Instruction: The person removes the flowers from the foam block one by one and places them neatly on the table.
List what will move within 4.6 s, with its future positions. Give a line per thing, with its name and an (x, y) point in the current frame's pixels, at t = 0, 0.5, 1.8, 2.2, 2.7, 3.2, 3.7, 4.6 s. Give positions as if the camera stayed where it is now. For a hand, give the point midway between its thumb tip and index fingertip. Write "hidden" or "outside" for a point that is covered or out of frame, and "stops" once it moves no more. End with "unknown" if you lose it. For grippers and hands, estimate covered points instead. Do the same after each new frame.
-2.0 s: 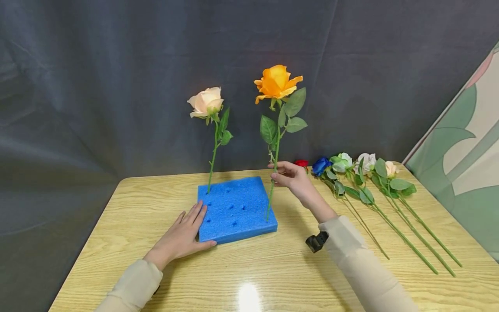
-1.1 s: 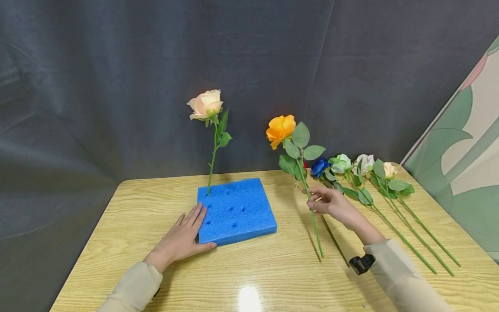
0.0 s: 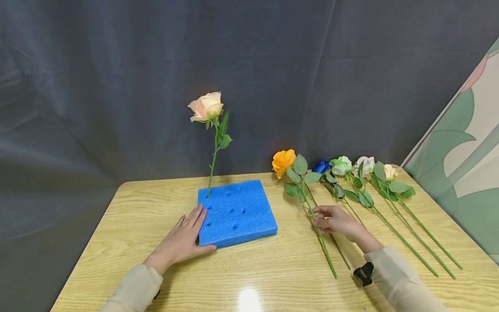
large peach rose: (216, 140) (216, 140) (216, 140) (216, 140) (216, 140) (216, 140) (233, 143) (233, 144)
right hand: (317, 216) (318, 221) (268, 176) (243, 171) (230, 173) (224, 174) stops

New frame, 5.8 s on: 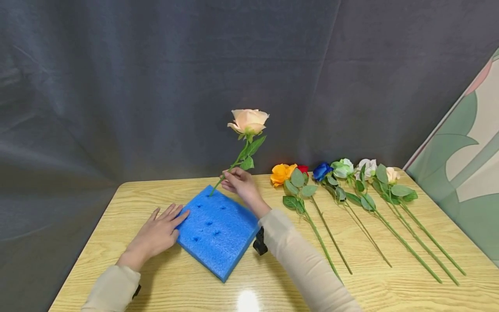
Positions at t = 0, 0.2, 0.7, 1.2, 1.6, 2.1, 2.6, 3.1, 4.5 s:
large peach rose: (244, 151) (246, 151) (247, 151) (247, 151) (247, 151) (242, 152) (241, 151) (244, 149) (279, 166)
blue foam block: (216, 231) (216, 231) (216, 231) (216, 231) (208, 233) (200, 235) stops
left hand: (190, 219) (199, 220) (204, 221) (203, 223) (194, 220) (195, 218) unknown
right hand: (230, 175) (231, 174) (232, 175) (234, 175) (232, 176) (227, 178) (227, 177) (231, 171) (280, 179)

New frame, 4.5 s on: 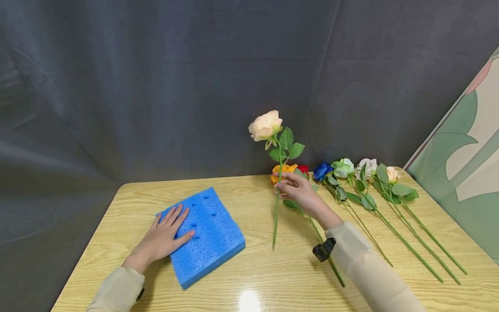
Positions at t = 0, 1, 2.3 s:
large peach rose: (280, 166) (287, 196) hidden
right hand: (281, 179) (291, 204) unknown

